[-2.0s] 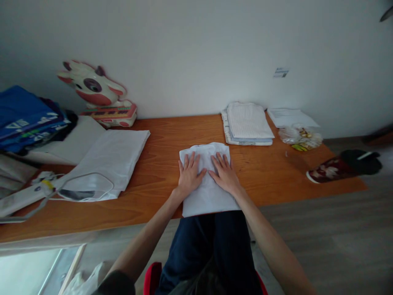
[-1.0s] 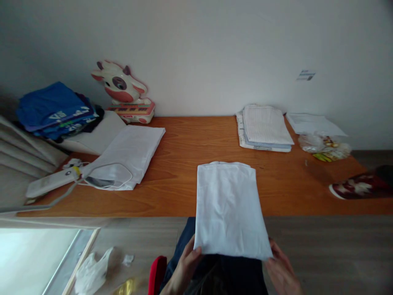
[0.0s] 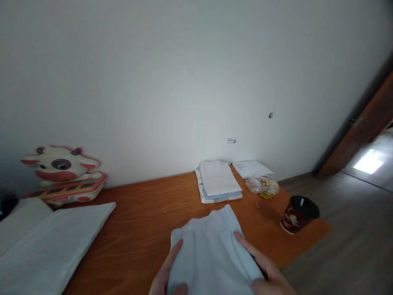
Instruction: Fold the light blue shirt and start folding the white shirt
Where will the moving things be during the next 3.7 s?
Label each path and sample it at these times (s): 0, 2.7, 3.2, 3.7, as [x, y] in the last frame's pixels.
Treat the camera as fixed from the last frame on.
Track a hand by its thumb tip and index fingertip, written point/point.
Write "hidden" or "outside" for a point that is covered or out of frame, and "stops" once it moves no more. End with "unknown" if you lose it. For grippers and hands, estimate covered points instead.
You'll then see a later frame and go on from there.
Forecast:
light blue folded shirt: [212, 258] [137, 198] stops
right hand: [252, 283]/[239, 237] outside outside outside

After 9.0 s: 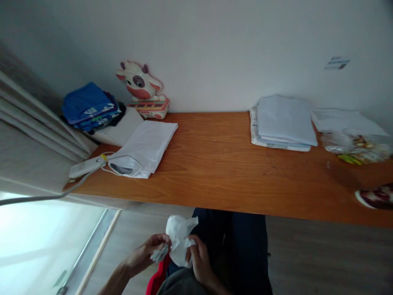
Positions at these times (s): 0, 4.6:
white plastic bag: [180, 238] [312, 254]
left hand: [164, 243]/[170, 242] [289, 240]/[297, 237]
right hand: [192, 241]/[185, 240] [292, 252]/[292, 246]

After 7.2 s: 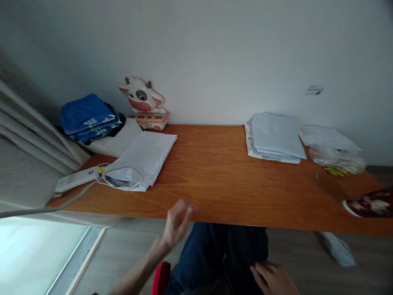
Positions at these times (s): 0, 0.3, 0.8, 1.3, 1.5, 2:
white collared shirt: [141, 159] [142, 158] [211, 178] [219, 183] [217, 175] [221, 179]
left hand: [192, 211]/[197, 208] [156, 173]/[150, 167] [198, 202]/[203, 195] [198, 171]/[194, 168] [192, 159]/[189, 155] [191, 168]/[194, 168]
right hand: [248, 268]/[251, 279] [223, 275]/[226, 282] [240, 256]/[236, 259] [245, 184]/[251, 174] [243, 177]/[245, 170] [212, 203]/[209, 195]

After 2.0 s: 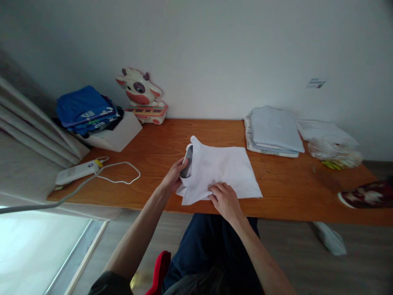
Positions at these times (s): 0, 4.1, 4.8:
white collared shirt: [220, 172] [234, 214] [227, 211]
left hand: [189, 160]/[193, 161] [231, 284]/[227, 278] [172, 226]/[166, 221]
right hand: [210, 195]/[208, 187] [297, 271]/[293, 264] [309, 225]/[319, 218]

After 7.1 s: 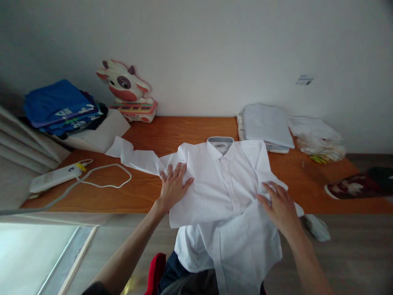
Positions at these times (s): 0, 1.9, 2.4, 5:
white collared shirt: [228, 201] [222, 219] [222, 208] [213, 192]
left hand: [190, 178]/[186, 165] [167, 272]/[159, 275] [204, 182]/[202, 169] [184, 183]/[185, 174]
right hand: [261, 197]/[264, 185] outside [239, 186]/[240, 174] unknown

